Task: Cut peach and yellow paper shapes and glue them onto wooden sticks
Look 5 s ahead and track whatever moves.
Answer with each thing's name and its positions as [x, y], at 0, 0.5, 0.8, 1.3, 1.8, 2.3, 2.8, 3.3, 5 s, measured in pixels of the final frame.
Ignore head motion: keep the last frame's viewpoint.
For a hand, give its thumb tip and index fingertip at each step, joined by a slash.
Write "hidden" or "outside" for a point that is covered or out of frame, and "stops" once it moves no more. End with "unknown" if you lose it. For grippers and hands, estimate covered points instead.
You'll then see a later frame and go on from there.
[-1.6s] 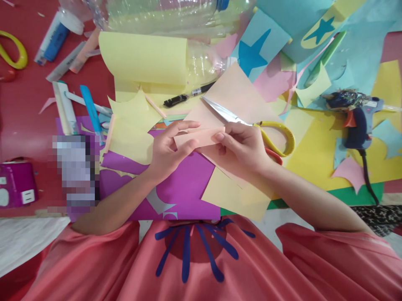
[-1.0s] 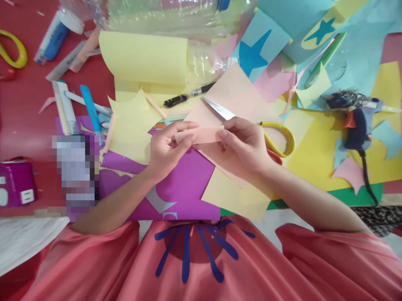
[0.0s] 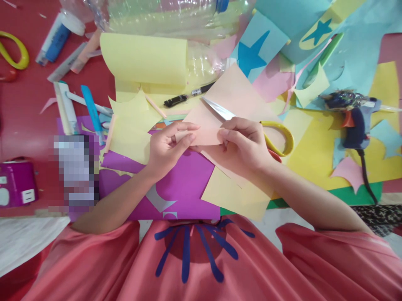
peach paper strip: [201, 137] [199, 134] [199, 133] [200, 132] [205, 134] [208, 131] [208, 131] [206, 151] [206, 141]
left hand: [190, 131]/[190, 128] [186, 129]/[185, 125] [188, 127]/[186, 124] [187, 128]/[185, 120] [189, 133]/[188, 134] [192, 135]/[187, 133] [191, 135]/[187, 133] [188, 141]/[192, 143] [207, 145]/[194, 160]
right hand: [208, 130]/[215, 145] [204, 130]/[211, 141] [204, 130]/[212, 142] [207, 128]/[214, 130] [211, 122]/[217, 127] [215, 122]/[218, 126] [216, 123]/[220, 126] [203, 133]/[208, 146] unknown

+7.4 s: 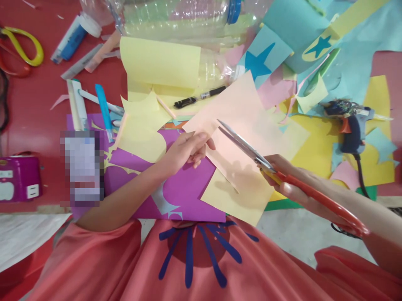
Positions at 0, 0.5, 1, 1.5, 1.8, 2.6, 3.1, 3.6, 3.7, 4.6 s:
peach paper strip: [206, 130] [205, 135] [205, 136] [204, 135] [204, 135] [202, 138] [202, 134] [196, 133] [196, 132] [209, 136]
large scissors with yellow and red handles: [267, 166] [251, 166] [250, 165] [250, 164] [250, 165] [258, 161] [275, 142] [258, 127] [256, 125] [262, 123]
left hand: [203, 132]/[203, 147] [204, 135]/[205, 151] [203, 136]/[206, 153] [203, 135]/[206, 154] [202, 135]/[205, 154] [202, 136]/[205, 154] [197, 128]/[202, 143] [193, 128]/[196, 140] [195, 128]/[198, 140] [208, 139]/[214, 133]
right hand: [263, 184]/[250, 172] [242, 174]/[234, 168] [242, 172]/[233, 168] [242, 175]/[232, 169] [242, 176]/[230, 168] [241, 171]/[241, 160] [274, 148]/[265, 138] [259, 131]/[249, 122] [262, 125]/[251, 116] [205, 139]/[203, 145]

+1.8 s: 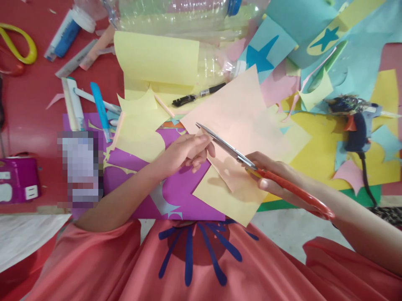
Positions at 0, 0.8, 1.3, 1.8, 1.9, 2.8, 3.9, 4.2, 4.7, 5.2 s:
peach paper strip: [203, 135] [202, 137] [201, 133] [195, 132] [195, 132] [209, 135] [214, 148] [218, 138] [221, 134] [234, 136]
large scissors with yellow and red handles: [251, 166] [259, 161] [277, 141] [259, 126] [257, 123] [264, 121] stops
left hand: [202, 134]/[204, 154] [202, 135]/[204, 154] [196, 128]/[202, 143] [192, 128]/[195, 140] [194, 127]/[197, 140] [207, 139]/[214, 132] [199, 143]/[203, 145] [204, 148]/[206, 149] [209, 152]/[203, 164] [213, 168]/[212, 171]
right hand: [243, 177]/[231, 167] [242, 171]/[242, 159] [275, 146]/[267, 137] [260, 130]/[250, 120] [264, 123]/[252, 114] [204, 138]/[202, 145] [216, 123]/[223, 132] [217, 121]/[223, 131] [222, 117]/[227, 127] [246, 104]/[248, 117]

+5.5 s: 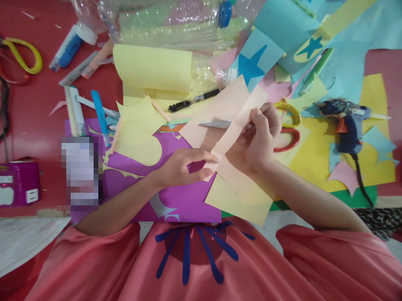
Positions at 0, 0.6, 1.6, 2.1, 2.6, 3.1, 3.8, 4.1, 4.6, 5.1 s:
peach paper strip: [231, 135] [208, 151] [196, 156] [198, 140] [203, 155] [203, 158] [202, 159] [204, 157] [195, 139] [197, 137]
large scissors with yellow and red handles: [254, 125] [254, 125] [252, 126] [281, 131] [257, 149] [255, 150] [256, 151] [257, 152] [275, 139] [284, 141]
left hand: [204, 168]/[213, 162] [196, 149]/[206, 136] [191, 141]/[193, 129] [190, 139]/[193, 126] [196, 150]/[203, 131] [197, 152]/[205, 132] [197, 151]/[204, 131] [197, 151]/[204, 130] [187, 137]/[187, 112] [189, 138]/[188, 113]
right hand: [240, 107]/[244, 122] [219, 118]/[218, 125] [259, 129]/[244, 116] [268, 142]/[271, 129] [242, 166]/[246, 146] [239, 168]/[242, 145] [242, 165]/[245, 149] [244, 166]/[246, 150] [261, 148]/[267, 133] [280, 144]/[274, 133]

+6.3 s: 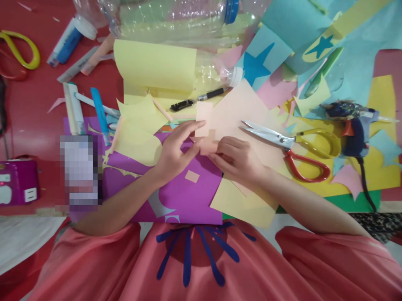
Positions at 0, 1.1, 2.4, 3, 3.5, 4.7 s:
peach paper strip: [205, 130] [216, 139] stops
left hand: [194, 140]/[197, 122] [207, 161]/[206, 159] [208, 166]/[211, 158] [209, 169]/[213, 156] [204, 162]/[211, 153] [206, 165]/[209, 152]
right hand: [201, 153]/[205, 159] [207, 139]/[212, 149] [219, 130]/[214, 137] [218, 132]/[211, 135] [215, 133]/[211, 138] [205, 78]/[207, 92]

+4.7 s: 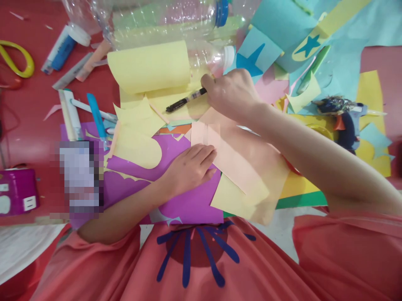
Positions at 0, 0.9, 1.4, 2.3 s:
black pen: [190, 99] [256, 148] [264, 141] [256, 146]
left hand: [205, 164]/[207, 152] [210, 170]/[213, 157] stops
right hand: [199, 79]/[202, 92] [214, 130]/[214, 126] [222, 123]/[220, 125] [206, 142]/[208, 143]

